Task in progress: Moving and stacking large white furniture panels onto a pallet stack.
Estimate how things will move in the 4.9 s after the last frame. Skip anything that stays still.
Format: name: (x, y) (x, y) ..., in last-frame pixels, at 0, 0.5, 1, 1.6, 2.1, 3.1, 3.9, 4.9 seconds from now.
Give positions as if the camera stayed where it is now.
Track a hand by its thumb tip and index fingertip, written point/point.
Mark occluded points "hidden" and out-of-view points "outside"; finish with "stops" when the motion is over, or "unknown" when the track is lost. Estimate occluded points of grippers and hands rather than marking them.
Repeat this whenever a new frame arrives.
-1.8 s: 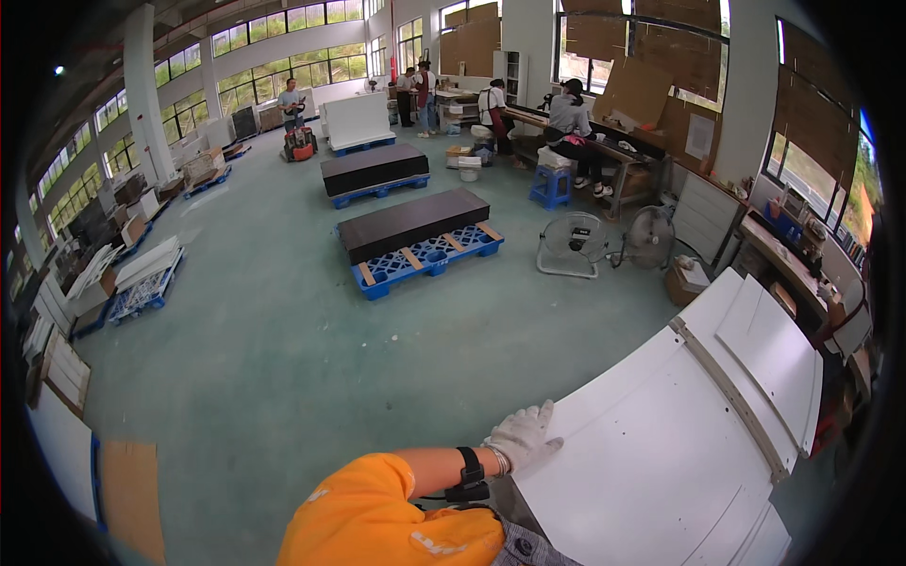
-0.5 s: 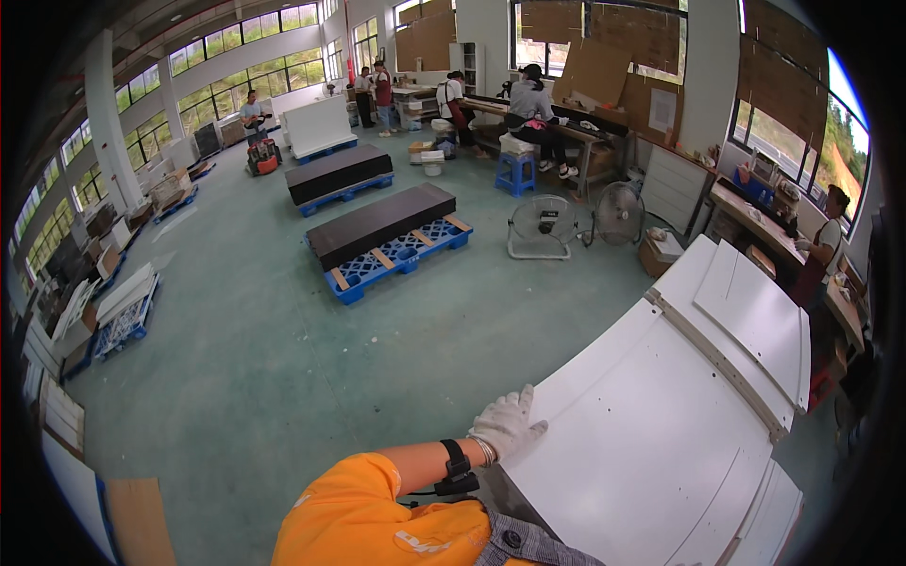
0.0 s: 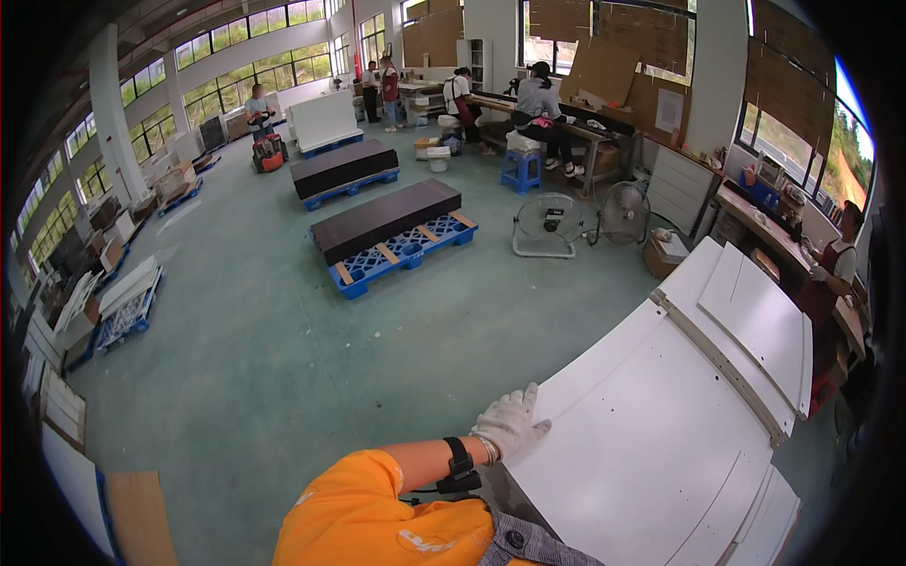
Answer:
left hand: (545, 421)/(527, 386) (546, 421)/(528, 384) (543, 423)/(526, 386) (533, 423)/(517, 380) (529, 421)/(514, 378) (530, 420)/(515, 377) (544, 420)/(526, 383) (537, 394)/(538, 356)
right hand: outside outside outside outside outside outside (654, 565)/(688, 551) outside/(680, 565)

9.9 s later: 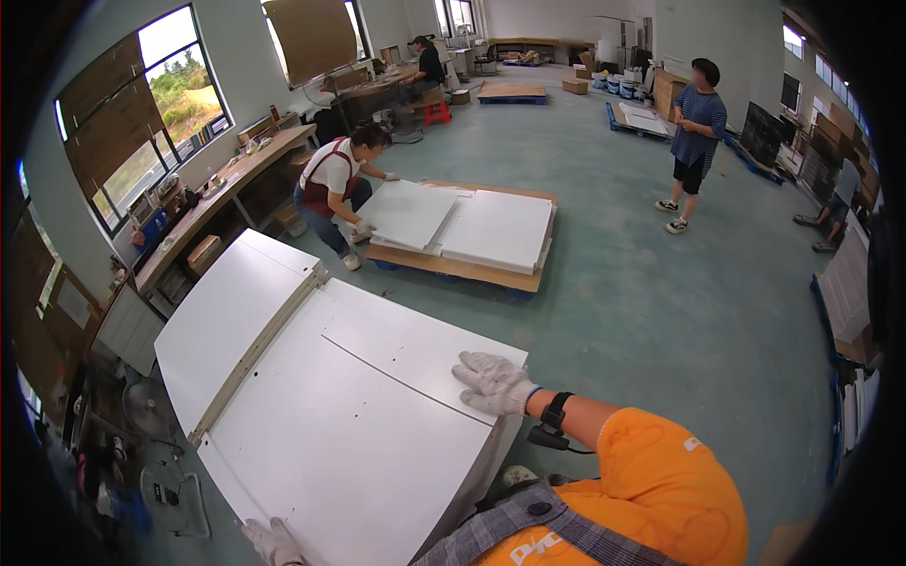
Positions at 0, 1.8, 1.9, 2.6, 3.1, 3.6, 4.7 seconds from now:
left hand: (272, 519)/(246, 520) (269, 518)/(245, 518) (270, 517)/(247, 519) (270, 516)/(244, 517) (270, 521)/(246, 522) (264, 528)/(241, 529) outside
right hand: (467, 394)/(460, 367) (466, 394)/(461, 367) (466, 394)/(460, 366) (470, 394)/(465, 367) (469, 394)/(465, 367) (470, 395)/(464, 367) (471, 370)/(472, 348)

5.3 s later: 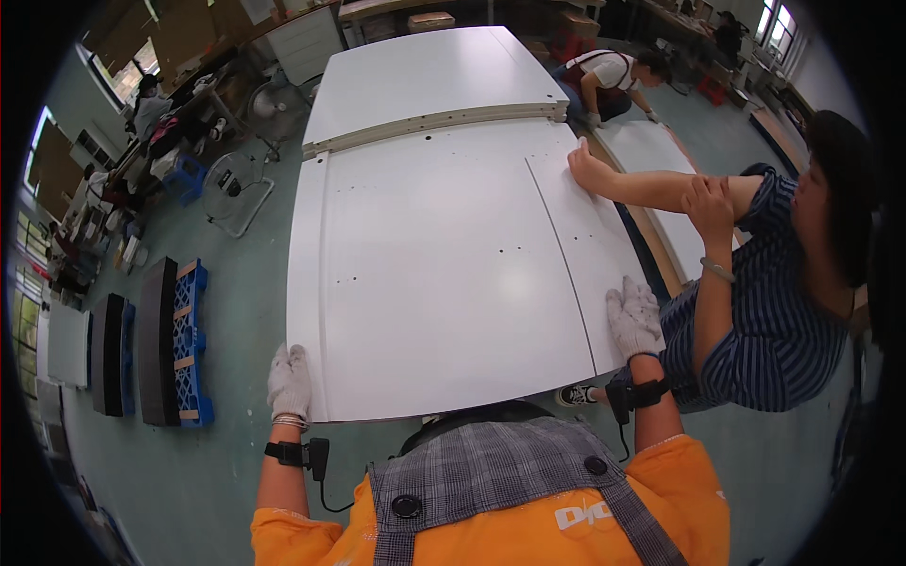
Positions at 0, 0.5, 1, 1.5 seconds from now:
left hand: (295, 347)/(287, 345) (300, 354)/(279, 337) (305, 383)/(285, 352) (335, 385)/(306, 351)
right hand: (613, 296)/(629, 281) (626, 303)/(632, 281) (617, 303)/(622, 279) (586, 308)/(597, 272)

